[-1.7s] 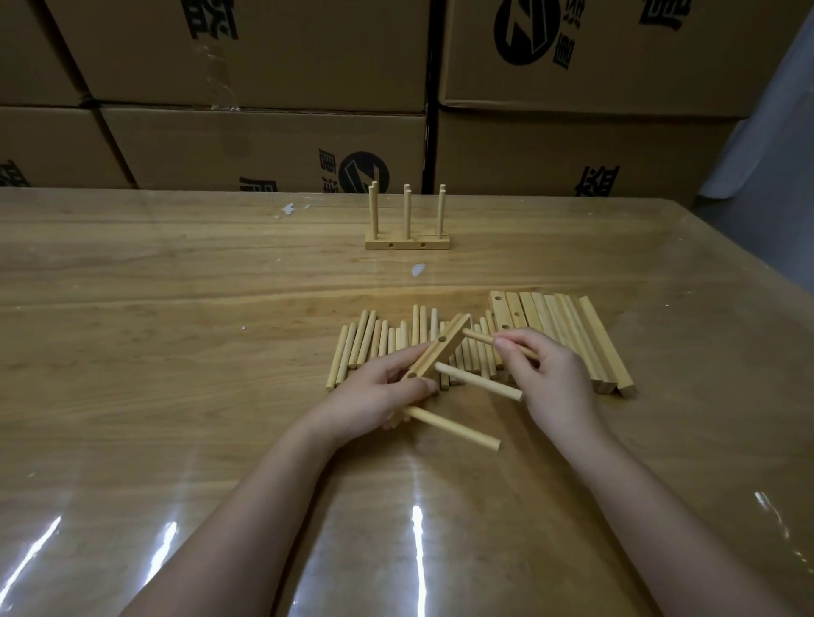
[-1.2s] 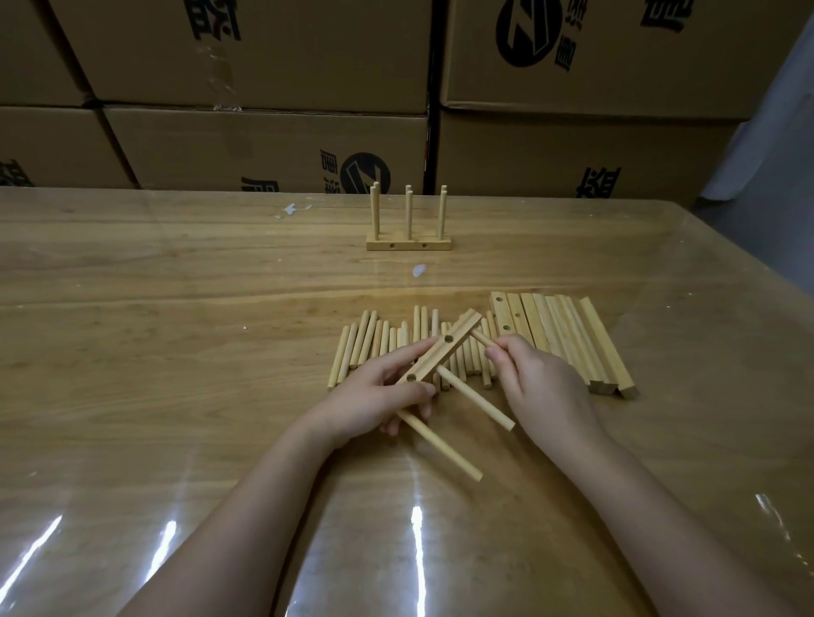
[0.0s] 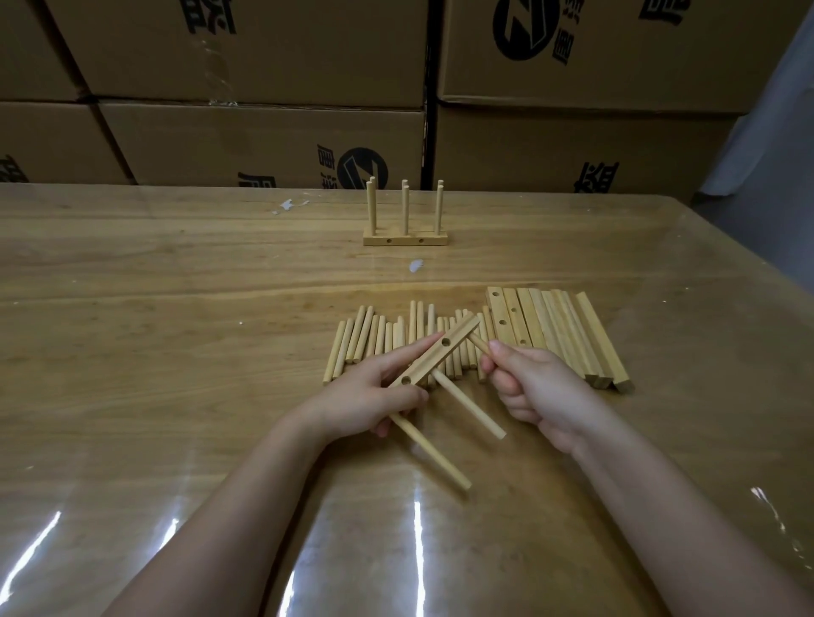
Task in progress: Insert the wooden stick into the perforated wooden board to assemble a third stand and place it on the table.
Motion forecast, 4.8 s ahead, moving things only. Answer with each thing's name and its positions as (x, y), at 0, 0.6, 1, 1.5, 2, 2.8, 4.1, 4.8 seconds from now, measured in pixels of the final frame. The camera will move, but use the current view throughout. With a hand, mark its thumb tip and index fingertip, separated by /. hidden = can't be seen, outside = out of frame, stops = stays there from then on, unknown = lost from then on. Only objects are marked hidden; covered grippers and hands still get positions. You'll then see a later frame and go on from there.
perforated wooden board with pegs: (432, 355) (390, 330) (387, 334) (404, 355) (404, 356) (410, 339) (420, 356) (427, 352)
round wooden stick: (482, 346) (411, 247) (395, 251) (373, 274) (376, 278) (365, 272) (360, 296) (367, 300)
left hand: (428, 392)/(451, 326) (391, 326)/(413, 339) (421, 347)/(414, 338) (432, 365)/(431, 357) (436, 364)/(424, 359) (413, 333)/(429, 335) (357, 302)/(374, 317) (350, 294)/(375, 290)
right hand: (488, 340)/(480, 368) (457, 354)/(445, 352) (443, 359)/(430, 356) (464, 336)/(447, 353) (465, 333)/(448, 357) (473, 339)/(459, 347) (480, 343)/(468, 338) (489, 338)/(475, 328)

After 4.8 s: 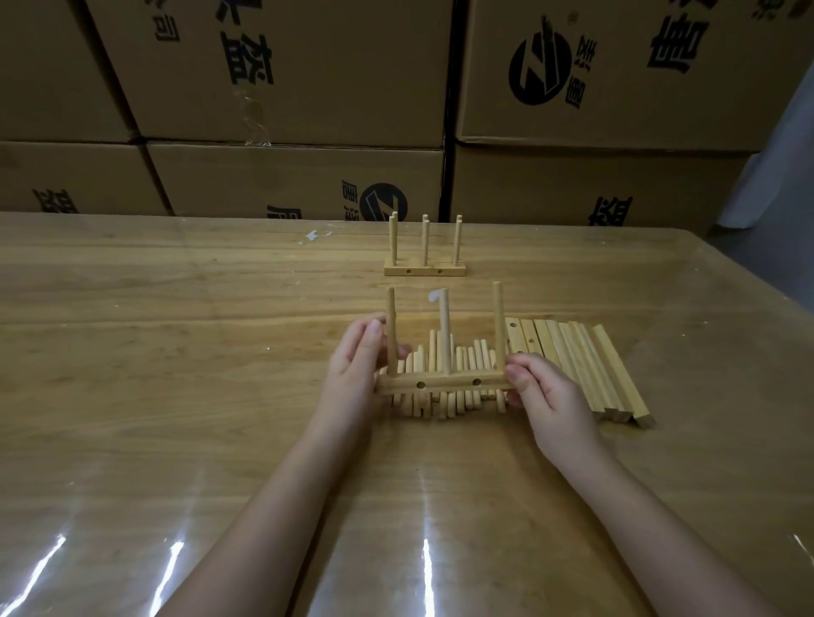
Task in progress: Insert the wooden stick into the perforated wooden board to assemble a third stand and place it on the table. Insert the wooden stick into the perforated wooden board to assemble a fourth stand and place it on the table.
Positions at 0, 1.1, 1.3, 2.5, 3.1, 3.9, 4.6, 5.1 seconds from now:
perforated wooden board with pegs: (448, 382) (502, 391) (504, 393) (541, 367) (422, 294) (427, 275) stops
round wooden stick: (392, 331) (452, 420) (460, 423) (476, 321) (390, 260) (395, 249) stops
left hand: (376, 324)/(399, 321) (400, 349)/(395, 384) (403, 353)/(399, 386) (475, 384)/(474, 358) (383, 297)/(380, 282) (391, 276)/(380, 268) (382, 279)/(381, 265) (434, 359)/(441, 375)
right hand: (508, 369)/(494, 359) (487, 384)/(461, 422) (492, 383)/(458, 419) (513, 359)/(464, 389) (461, 389)/(441, 398) (450, 393)/(443, 407) (450, 392)/(443, 404) (453, 401)/(447, 419)

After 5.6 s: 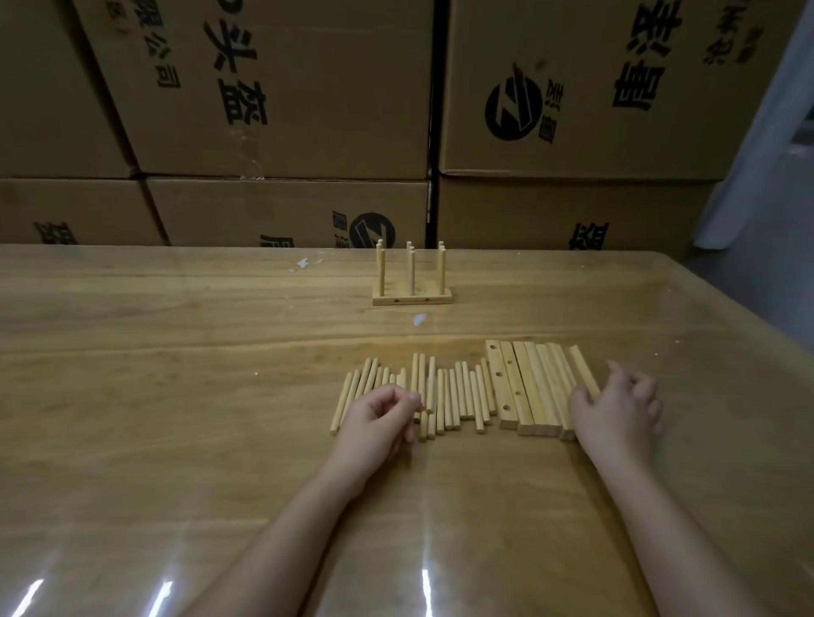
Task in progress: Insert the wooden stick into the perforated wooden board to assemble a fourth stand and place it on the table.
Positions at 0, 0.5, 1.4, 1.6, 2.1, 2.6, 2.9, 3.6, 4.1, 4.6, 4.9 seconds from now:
perforated wooden board: (591, 384) (588, 384) (592, 403) (594, 386) (430, 384) (376, 371) (366, 371) (369, 372) (378, 376) stops
left hand: (415, 394)/(419, 414) (415, 393)/(420, 413) (419, 397)/(422, 417) (420, 397)/(423, 417) (413, 391)/(431, 379) (373, 364)/(393, 362) (360, 365)/(383, 359) (365, 365)/(388, 360) (374, 370)/(393, 364) stops
right hand: (583, 386)/(613, 363) (591, 383)/(607, 364) (580, 431)/(579, 379) (597, 405)/(603, 375) (461, 414)/(437, 396) (455, 418)/(441, 415) (469, 419)/(467, 384) (481, 415)/(473, 388) (475, 416)/(472, 386) (471, 416)/(470, 397) (466, 419)/(466, 399)

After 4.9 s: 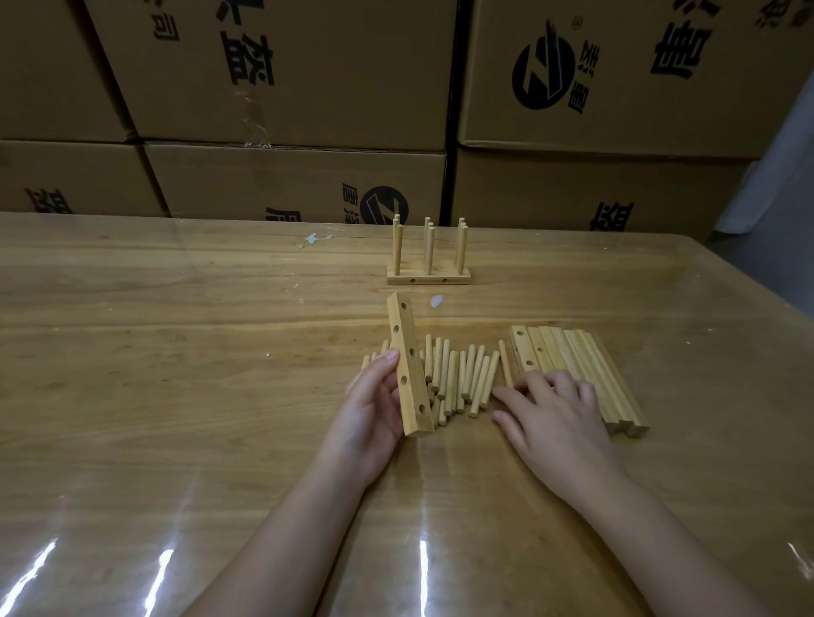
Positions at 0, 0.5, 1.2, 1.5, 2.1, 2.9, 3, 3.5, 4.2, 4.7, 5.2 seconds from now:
perforated wooden board: (410, 364) (405, 368) (421, 375) (429, 372) (460, 379) (459, 377) (459, 377) (458, 381) (456, 388) (459, 388) (468, 394)
round wooden stick: (506, 365) (516, 344) (509, 358) (545, 389) (520, 359) (518, 366) (519, 367) (518, 372) (518, 382) stops
left hand: (402, 357)/(424, 350) (405, 358)/(417, 354) (420, 364)/(436, 361) (425, 363)/(445, 359) (450, 381)/(463, 354) (456, 383)/(472, 352) (453, 383)/(470, 352) (451, 389)/(470, 356) (454, 396)/(470, 360) (457, 397)/(472, 360) (475, 422)/(483, 361)
right hand: (493, 408)/(491, 386) (535, 371)/(546, 371) (538, 360)/(535, 350) (538, 361)/(523, 339) (521, 375)/(497, 354) (522, 379)/(520, 362) (525, 379)/(521, 365) (524, 385)/(521, 370) (516, 383)/(501, 395) (521, 388)/(509, 406) (512, 385)/(513, 393)

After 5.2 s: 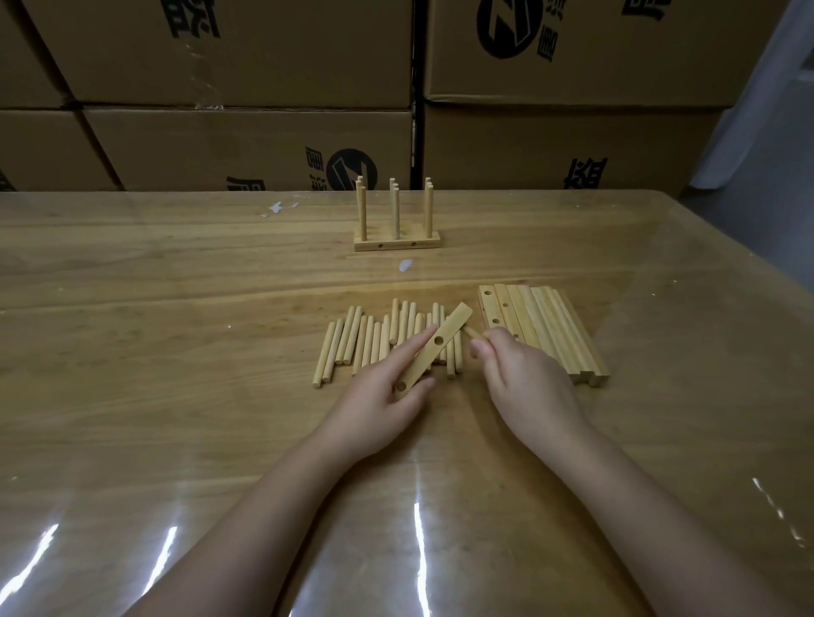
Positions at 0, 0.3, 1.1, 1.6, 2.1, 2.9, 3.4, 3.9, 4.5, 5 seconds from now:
perforated wooden board: (429, 354) (429, 357) (432, 359) (393, 349) (382, 342) (371, 333) (381, 337) (386, 337) (394, 345) (397, 340)
round wooden stick: (476, 335) (473, 336) (474, 340) (424, 272) (385, 256) (388, 249) (425, 258) (422, 261) (441, 267) (450, 272)
round wooden stick: (458, 351) (458, 351) (458, 351) (458, 351) (458, 351) (466, 349) (479, 328) (456, 338) (446, 332) (442, 334)
left hand: (437, 381)/(442, 319) (431, 382)/(445, 325) (433, 389)/(449, 328) (402, 346)/(411, 326) (384, 332)/(393, 344) (370, 322)/(397, 336) (375, 324)/(421, 329) (380, 328)/(422, 333) (393, 331)/(425, 336) (399, 337)/(415, 344)
right hand: (473, 342)/(477, 350) (475, 340)/(473, 364) (478, 339)/(481, 378) (481, 337)/(478, 315) (464, 379)/(453, 355) (454, 374)/(458, 338) (496, 341)/(488, 316) (478, 333)/(494, 294) (484, 328)/(479, 316) (474, 341)/(460, 326)

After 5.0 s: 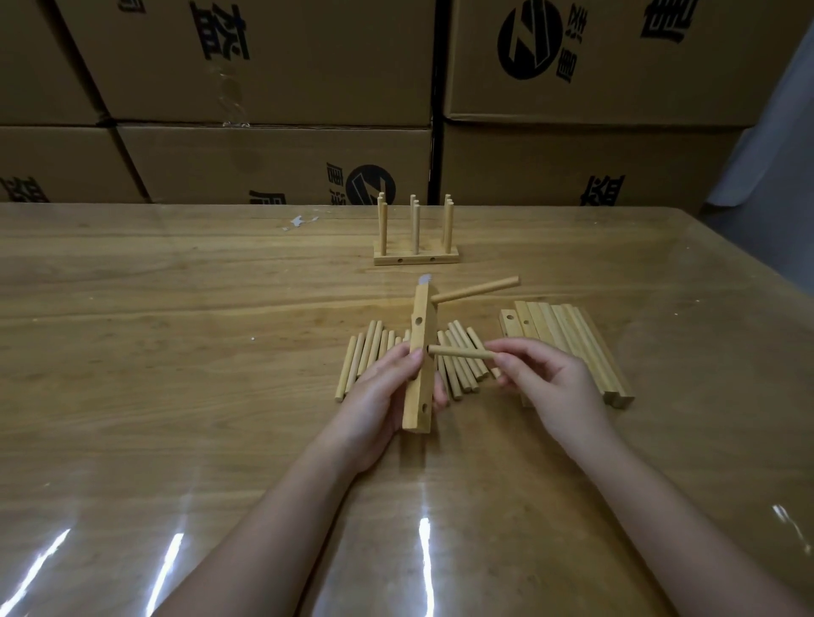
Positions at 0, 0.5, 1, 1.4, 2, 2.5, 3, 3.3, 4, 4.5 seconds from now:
perforated wooden board: (421, 356) (425, 361) (434, 365) (435, 365) (438, 369) (439, 373) (434, 369) (436, 369) stops
round wooden stick: (476, 290) (467, 282) (482, 295) (486, 298) (492, 305) (494, 311) (502, 334) (508, 336) (510, 342) (510, 343)
round wooden stick: (472, 354) (479, 355) (484, 357) (485, 360) (489, 366) (490, 371) (475, 378) stops
left hand: (424, 353)/(439, 360) (436, 369)/(447, 358) (447, 376)/(444, 363) (444, 383)/(446, 365) (450, 381)/(461, 367) (451, 385)/(463, 373) (444, 365)/(460, 372) (444, 366)/(461, 376) (446, 373)/(459, 393) (444, 369)/(464, 378)
right hand: (498, 359)/(484, 344) (502, 359)/(482, 341) (518, 364)/(494, 351) (518, 363)/(498, 352) (516, 367)/(497, 360) (511, 367)/(490, 362) (480, 385)/(475, 384) (472, 380)/(467, 378) (473, 382)/(472, 411) (474, 380)/(461, 399)

